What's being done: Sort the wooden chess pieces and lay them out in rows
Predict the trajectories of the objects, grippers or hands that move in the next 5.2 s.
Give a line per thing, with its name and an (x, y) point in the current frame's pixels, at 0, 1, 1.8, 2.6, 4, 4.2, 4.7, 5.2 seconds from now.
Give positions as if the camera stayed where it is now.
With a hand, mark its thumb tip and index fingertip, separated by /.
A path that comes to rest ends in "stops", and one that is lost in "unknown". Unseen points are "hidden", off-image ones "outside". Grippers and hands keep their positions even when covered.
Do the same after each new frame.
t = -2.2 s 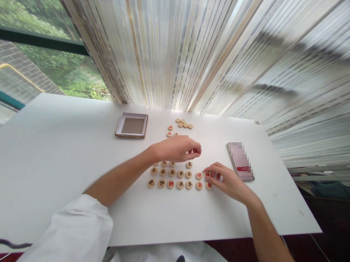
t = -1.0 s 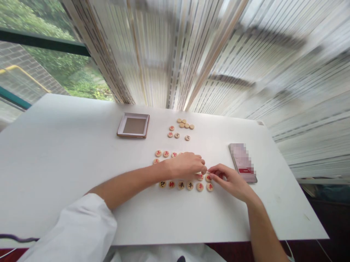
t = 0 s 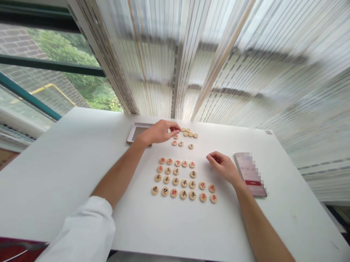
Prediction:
round wooden chess piece with black character: (195, 135) (195, 135) (199, 134) (189, 160) (169, 163) (173, 165) (178, 173) (183, 182)
left hand: (180, 131)/(181, 132) (190, 138)/(192, 130) (198, 137)/(200, 136) (186, 163)/(190, 156) (168, 167)/(169, 167) (171, 172)/(174, 170) (185, 189)/(187, 185) (184, 187)/(184, 180)
right hand: (208, 156)/(208, 160) (218, 152)/(214, 156) (217, 152)/(214, 155) (212, 158)/(209, 159) (207, 171)/(204, 169) (204, 171)/(202, 170) (186, 185)/(185, 181) (187, 185)/(183, 177)

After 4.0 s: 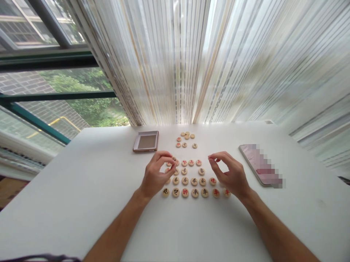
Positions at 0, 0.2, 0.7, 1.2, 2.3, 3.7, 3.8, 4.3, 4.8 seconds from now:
round wooden chess piece with black character: (174, 159) (179, 161) (184, 167) (190, 175) (192, 177) (204, 157) (205, 157) (202, 166) (201, 163)
left hand: (174, 164)/(175, 163) (178, 168)/(180, 165) (193, 182)/(195, 177) (193, 181)/(191, 173) (194, 183)/(194, 173) (212, 163)/(204, 163) (212, 162)/(199, 166) (201, 168)/(201, 177) (198, 166)/(194, 172)
right hand: (212, 161)/(209, 160) (210, 162)/(207, 161) (194, 178)/(193, 174) (195, 177)/(190, 171) (194, 174)/(193, 176) (208, 164)/(207, 157) (208, 165)/(207, 157) (203, 171)/(202, 163) (204, 168)/(201, 161)

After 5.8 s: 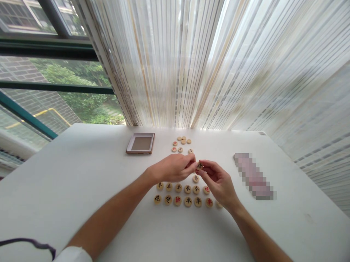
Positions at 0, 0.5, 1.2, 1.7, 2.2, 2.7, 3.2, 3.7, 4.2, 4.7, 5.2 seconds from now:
round wooden chess piece with black character: (200, 165) (201, 165) (203, 165) (202, 166) (201, 166) (200, 166) (208, 163) (218, 177) (230, 202) stops
left hand: (197, 165)/(192, 168) (201, 172)/(191, 174) (190, 165)/(187, 168) (200, 169)/(191, 174) (200, 169)/(189, 171) (196, 169)/(191, 176) (186, 161)/(182, 163) (179, 164)/(177, 164) (175, 163)/(174, 162) stops
right hand: (200, 172)/(200, 163) (199, 175)/(198, 167) (202, 172)/(203, 164) (202, 171)/(200, 167) (199, 174)/(197, 164) (199, 172)/(199, 165) (209, 162)/(210, 161) (219, 179)/(216, 175) (228, 198)/(230, 200) (230, 199)/(232, 201) (235, 193)/(234, 194)

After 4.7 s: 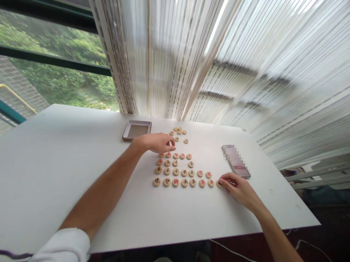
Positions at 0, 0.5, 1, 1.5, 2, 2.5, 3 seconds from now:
left hand: (176, 149)/(173, 149) (176, 149)/(173, 148) (173, 140)/(172, 139) (177, 132)/(174, 127) (182, 133)/(183, 131) (186, 138)/(186, 135) (178, 129)/(179, 128)
right hand: (220, 180)/(220, 182) (224, 175)/(222, 176) (201, 141)/(200, 144) stops

